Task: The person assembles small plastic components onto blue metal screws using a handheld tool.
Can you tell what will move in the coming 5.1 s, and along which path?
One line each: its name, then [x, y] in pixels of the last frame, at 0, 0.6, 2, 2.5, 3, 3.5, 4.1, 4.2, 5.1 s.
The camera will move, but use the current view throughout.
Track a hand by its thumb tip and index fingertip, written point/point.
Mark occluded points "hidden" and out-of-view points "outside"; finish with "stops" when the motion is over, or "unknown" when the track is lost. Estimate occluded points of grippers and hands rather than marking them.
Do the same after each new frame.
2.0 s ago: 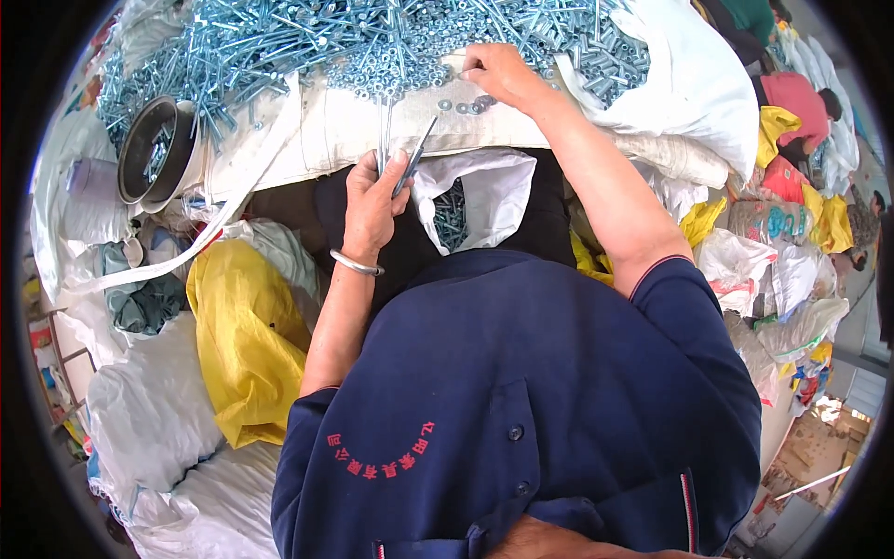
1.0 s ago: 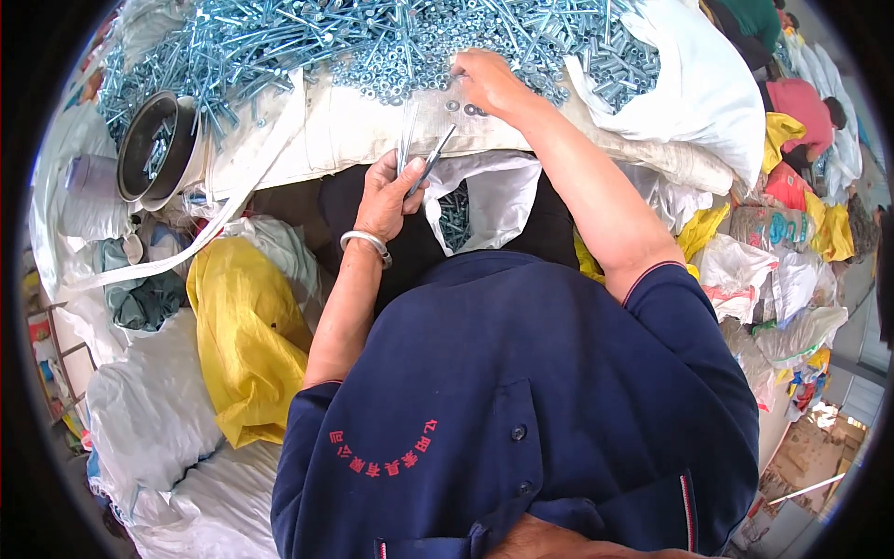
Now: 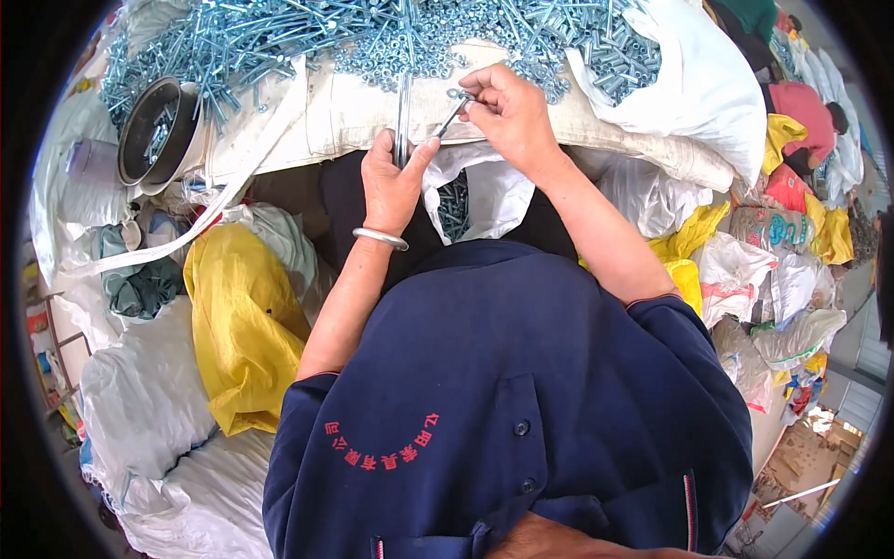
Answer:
long steel bolt with sleeve: [448, 122] [442, 116] [431, 112] [435, 129] [449, 80] [447, 79] hidden hidden hidden
long steel bolt: [407, 119] [404, 113] [392, 110] [401, 122] [368, 63] [432, 26] [445, 27] [440, 26] [450, 30]
long steel bolt: [400, 119] [397, 113] [388, 110] [396, 121] [355, 65] [425, 25] [439, 24] [435, 24] [444, 28]
left hand: [434, 142]/[410, 161] [427, 129]/[418, 149] [414, 123]/[407, 132] [419, 134]/[402, 152] [389, 79]/[392, 91] [446, 56]/[436, 57] [458, 56]/[431, 63] stops
right hand: [469, 107]/[464, 87] [473, 68]/[468, 58] [454, 81]/[444, 73] [441, 120]/[435, 122] [453, 68]/[450, 68] [433, 86]/[442, 79] [484, 49]/[458, 43] [478, 49]/[454, 41] [491, 44]/[474, 32]

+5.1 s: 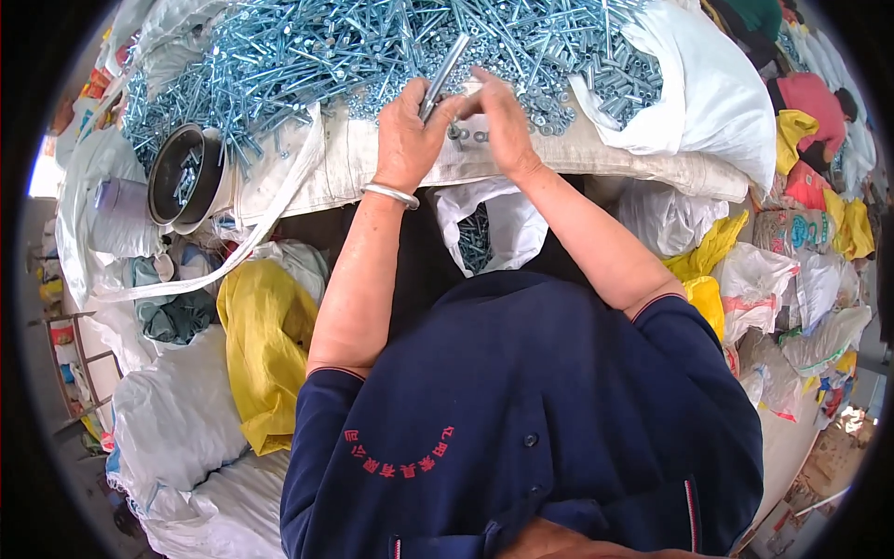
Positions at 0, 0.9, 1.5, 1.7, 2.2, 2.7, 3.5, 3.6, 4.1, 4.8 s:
long steel bolt: [447, 75] [423, 113] [458, 153] [469, 156] [476, 164] [495, 175] [425, 184] [413, 184] [417, 181] [432, 175]
long steel bolt: [441, 74] [416, 113] [446, 148] [455, 152] [449, 163] [465, 172] [406, 169] [400, 169] [406, 168] [413, 167]
short metal sleeve: hidden hidden hidden hidden [553, 107] [521, 163] [419, 199] [410, 197] [414, 194] [428, 186]
left hand: [460, 102]/[433, 109] [450, 140]/[445, 150] [452, 170]/[448, 185] [459, 173]/[457, 189] [461, 180]/[448, 200] [475, 188]/[451, 206] [401, 179]/[408, 199] [394, 181]/[404, 198] [397, 182]/[412, 198] [421, 186]/[418, 198]
right hand: [488, 85]/[472, 72] [473, 177]/[454, 200] [547, 113]/[552, 111] [581, 81]/[591, 81] [563, 113]/[558, 109] [533, 157]/[521, 158] [480, 137]/[483, 132] [480, 135]/[482, 130] [454, 120]/[449, 114] [458, 124]/[453, 115]

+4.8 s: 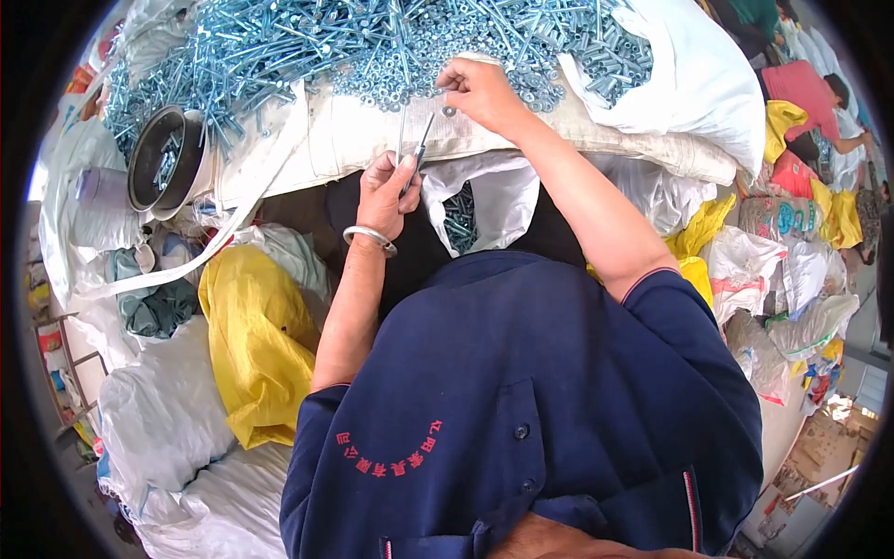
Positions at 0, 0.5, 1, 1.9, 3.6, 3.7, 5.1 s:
long steel bolt: [420, 148] [437, 140] [427, 138] [427, 135] [424, 144] [426, 144] hidden
long steel bolt: [401, 140] [408, 141] [404, 134] [401, 132] [405, 71] [412, 73] [414, 44]
small flat metal washer: [439, 91] [450, 113] [427, 135] [427, 135] hidden hidden hidden
left hand: [410, 159]/[406, 172] [426, 158]/[414, 177] [407, 144]/[408, 167] [412, 147]/[410, 167] [421, 94]/[417, 94] [425, 96]/[422, 94] [439, 73]/[415, 79]
right hand: [448, 97]/[443, 89] [452, 119]/[451, 106] [458, 54]/[449, 50] [470, 68]/[464, 67] [423, 129]/[422, 124] [421, 133]/[421, 128] [468, 66]/[445, 56]

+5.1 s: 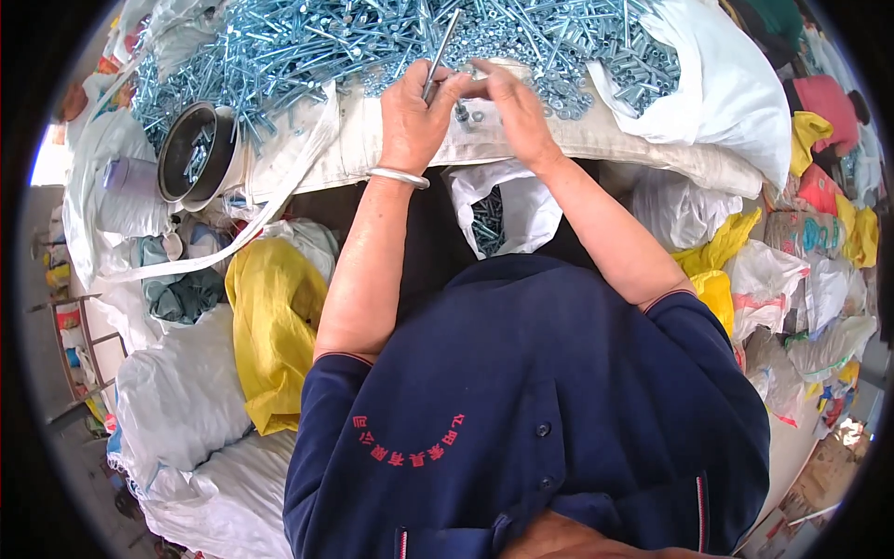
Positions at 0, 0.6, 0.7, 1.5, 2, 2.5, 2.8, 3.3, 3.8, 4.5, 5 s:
long steel bolt: hidden hidden hidden [463, 121] [476, 166] hidden hidden hidden hidden hidden hidden
long steel bolt: [441, 52] [451, 57] [451, 54] [429, 57] [442, 91] [483, 158] [468, 171] [487, 191] [523, 168] [485, 170] [457, 166]
short metal sleeve: hidden hidden hidden [471, 137] [490, 197] hidden hidden hidden hidden hidden hidden
short metal sleeve: hidden hidden hidden hidden hidden hidden hidden hidden [549, 129] [477, 186] [453, 182]
left hand: [467, 80]/[443, 87] [470, 84]/[442, 91] [471, 85]/[445, 91] [467, 81]/[440, 91] [464, 115]/[463, 130] [496, 177]/[481, 175] [469, 185]/[480, 191] [487, 208]/[499, 203] [513, 196]/[528, 193] [462, 172]/[487, 178] [439, 170]/[468, 179]
right hand: [495, 75]/[473, 63] [497, 75]/[482, 62] [496, 78]/[485, 57] [475, 100]/[474, 80] [482, 157]/[476, 179] [489, 210]/[494, 207] [547, 146]/[549, 140] [625, 83]/[620, 80] [561, 123]/[551, 111] [515, 115]/[510, 106] [497, 84]/[500, 77]

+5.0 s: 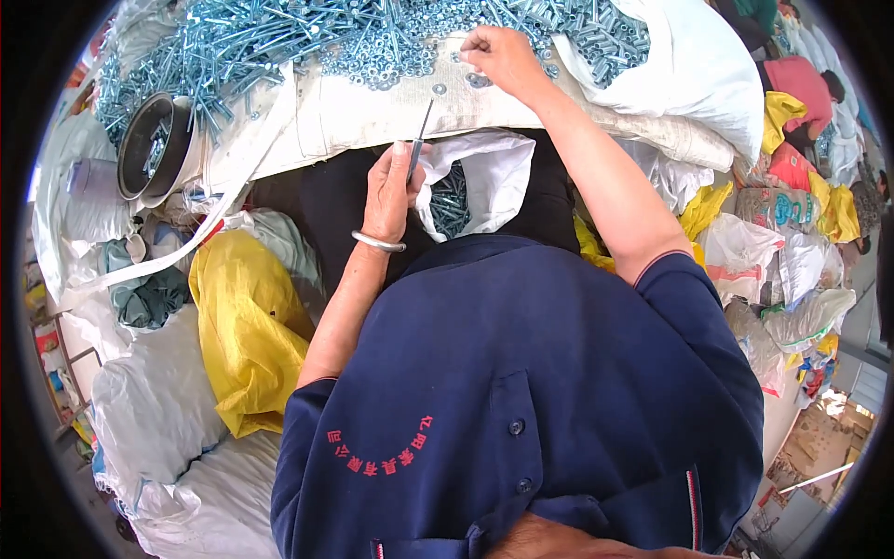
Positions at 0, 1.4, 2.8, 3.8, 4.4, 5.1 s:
long steel bolt: [419, 140] [443, 115] [432, 98] [413, 106] [415, 112] [426, 100]
small flat metal washer: [457, 57] [460, 82] [442, 67] hidden hidden hidden
left hand: [400, 144]/[431, 153] [432, 134]/[437, 144] [420, 116]/[431, 130] [406, 122]/[419, 134] [407, 128]/[418, 142] [417, 119]/[428, 135]
right hand: [461, 57]/[463, 51] [468, 90]/[460, 69] [455, 70]/[443, 50] [446, 103]/[440, 97] [452, 80]/[447, 69] [450, 78]/[438, 67]

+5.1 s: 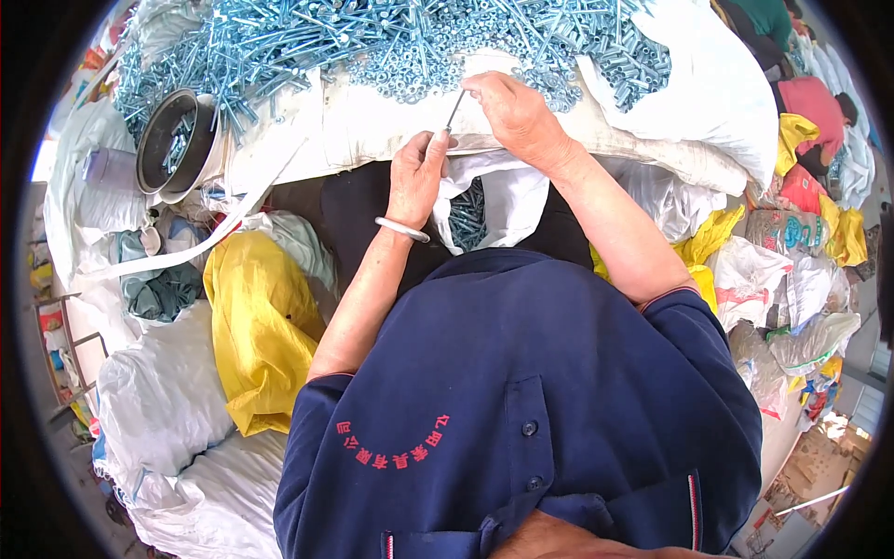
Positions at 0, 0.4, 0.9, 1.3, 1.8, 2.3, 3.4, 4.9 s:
long steel bolt: [453, 116] [456, 111] [450, 109] [446, 110] [465, 105] [467, 102] stops
short metal sleeve: hidden hidden hidden [441, 136] hidden hidden hidden [462, 116]
left hand: [443, 135]/[453, 150] [447, 132]/[456, 147] [442, 126]/[456, 138] [429, 116]/[462, 131] [456, 119]/[475, 134] [456, 123]/[471, 138] [468, 69]/[467, 64] [473, 68]/[465, 63]
right hand: [478, 97]/[467, 85] [482, 86]/[475, 69] [475, 47]/[470, 40] [477, 57]/[467, 46] [486, 70]/[482, 49] [497, 78]/[488, 61] [452, 107]/[464, 99] [496, 66]/[478, 51]

